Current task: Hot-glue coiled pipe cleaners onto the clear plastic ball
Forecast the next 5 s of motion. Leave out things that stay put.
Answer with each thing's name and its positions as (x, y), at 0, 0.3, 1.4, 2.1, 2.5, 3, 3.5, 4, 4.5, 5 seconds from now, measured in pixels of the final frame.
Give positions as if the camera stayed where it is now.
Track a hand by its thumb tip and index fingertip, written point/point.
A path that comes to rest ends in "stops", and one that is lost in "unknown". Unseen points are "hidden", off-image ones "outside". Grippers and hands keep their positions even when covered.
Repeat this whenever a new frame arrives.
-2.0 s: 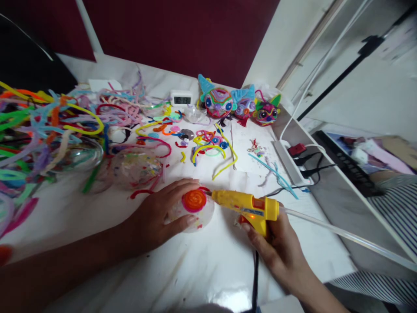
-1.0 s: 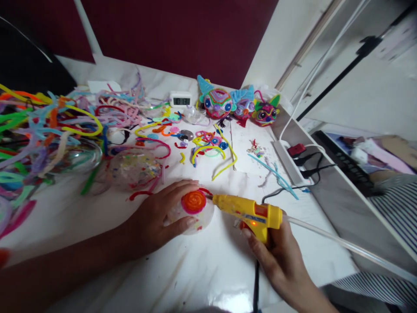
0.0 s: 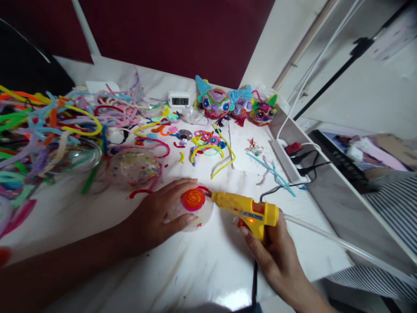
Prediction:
yellow hot glue gun: (250, 211) (254, 219) (244, 202) (253, 220) (261, 215) (256, 193) (258, 198) stops
red pipe cleaner: (205, 189) (205, 189) (205, 189) (205, 189) (205, 189) (205, 189) (208, 192) (207, 196) (206, 201) (204, 204)
right hand: (245, 229)/(250, 215) (248, 238)/(254, 223) (239, 219)/(245, 205) (249, 239)/(254, 223) (256, 232)/(260, 219) (260, 202)/(264, 191) (218, 206)/(209, 191) (215, 209)/(206, 205) (205, 216)/(200, 218) (203, 221)/(193, 206)

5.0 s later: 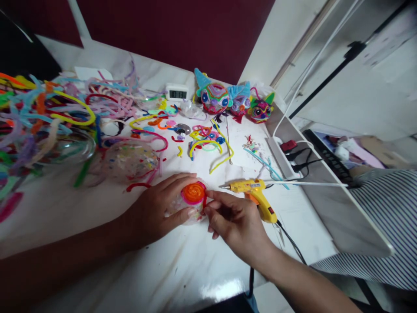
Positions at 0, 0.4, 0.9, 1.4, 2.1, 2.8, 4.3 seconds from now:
left hand: (192, 207)/(198, 182) (191, 207)/(198, 181) (194, 209)/(199, 182) (191, 210)/(198, 181) (189, 210)/(194, 182) (185, 211)/(188, 173) (182, 217)/(193, 185)
right hand: (203, 214)/(193, 199) (200, 209)/(196, 198) (201, 209)/(200, 197) (201, 208)/(199, 196) (200, 209)/(195, 201) (200, 208)/(197, 204) (199, 202)/(193, 184)

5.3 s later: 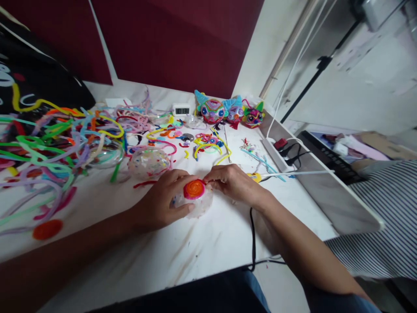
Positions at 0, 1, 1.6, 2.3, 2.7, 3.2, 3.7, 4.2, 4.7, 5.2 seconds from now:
yellow hot glue gun: (255, 178) (255, 178) (255, 178) (250, 182) (249, 177) (250, 179) (241, 186) (240, 186) (243, 190) (242, 191)
left hand: (190, 203)/(198, 180) (194, 204)/(202, 181) (194, 200)/(202, 181) (195, 203)/(201, 180) (196, 212)/(200, 179) (197, 205)/(197, 176) stops
right hand: (208, 184)/(202, 187) (211, 185)/(206, 188) (224, 182)/(218, 182) (254, 192)/(255, 191) (254, 190)/(256, 190) (243, 193)/(247, 184) (237, 198)/(240, 190) (236, 200)/(238, 186) (238, 205)/(242, 187) (238, 205)/(241, 191)

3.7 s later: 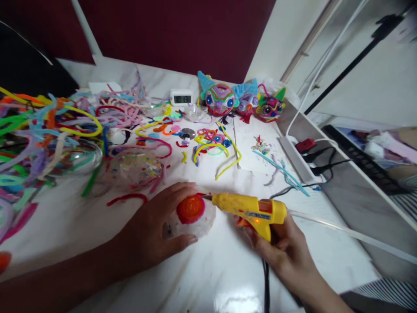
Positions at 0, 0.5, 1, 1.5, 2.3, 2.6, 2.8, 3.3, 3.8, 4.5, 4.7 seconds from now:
yellow hot glue gun: (255, 212) (254, 213) (257, 219) (258, 223) (255, 221) (254, 219) (254, 221) (253, 220) (252, 219) (253, 223) (250, 221)
left hand: (193, 233)/(195, 192) (193, 233)/(195, 192) (195, 235)/(195, 192) (193, 235)/(196, 192) (188, 207)/(198, 200) (188, 207)/(199, 199) (189, 207)/(199, 197) (190, 207)/(199, 197) (190, 208)/(198, 197) (190, 211)/(198, 196) (189, 212)/(198, 196)
right hand: (249, 229)/(253, 217) (246, 231)/(251, 213) (250, 238)/(256, 215) (250, 239)/(255, 221) (248, 238)/(252, 222) (248, 237)/(251, 222) (248, 239)/(253, 222) (246, 240)/(251, 222) stops

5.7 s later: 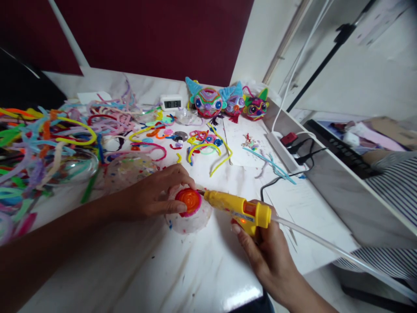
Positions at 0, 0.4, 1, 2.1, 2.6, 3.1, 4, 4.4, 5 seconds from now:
yellow hot glue gun: (242, 210) (242, 210) (258, 200) (254, 200) stops
right hand: (239, 230)/(242, 210) (239, 231)/(241, 212) (251, 215)/(257, 202) (201, 213)/(197, 197) (202, 212)/(196, 201) (202, 212)/(196, 203) (206, 213)/(197, 206) (205, 214)/(197, 204) (208, 222)/(197, 210)

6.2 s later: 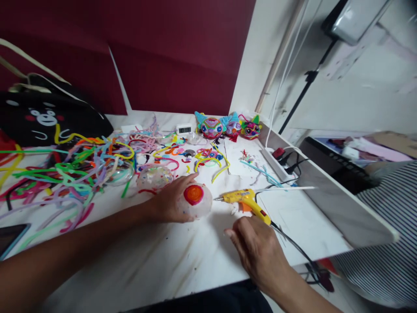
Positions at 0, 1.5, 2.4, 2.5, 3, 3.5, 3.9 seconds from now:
clear plastic ball with orange coil: (194, 201) (192, 203) (197, 201) (197, 201) (199, 202) (202, 193) (202, 193)
long yellow pipe cleaner: (227, 166) (220, 168) (262, 221) (263, 223) (263, 217) (245, 228) (241, 241)
left hand: (193, 219)/(197, 176) (176, 188)/(177, 196) (198, 216)/(193, 184) (198, 216)/(193, 183) (195, 215)/(199, 180) (208, 217)/(235, 212) (203, 230)/(232, 217)
right hand: (230, 229)/(237, 244) (220, 171)/(221, 170) (247, 218)/(247, 229) (244, 219)/(245, 228) (238, 210)/(235, 215) (229, 224)/(222, 226) (257, 209)/(257, 208)

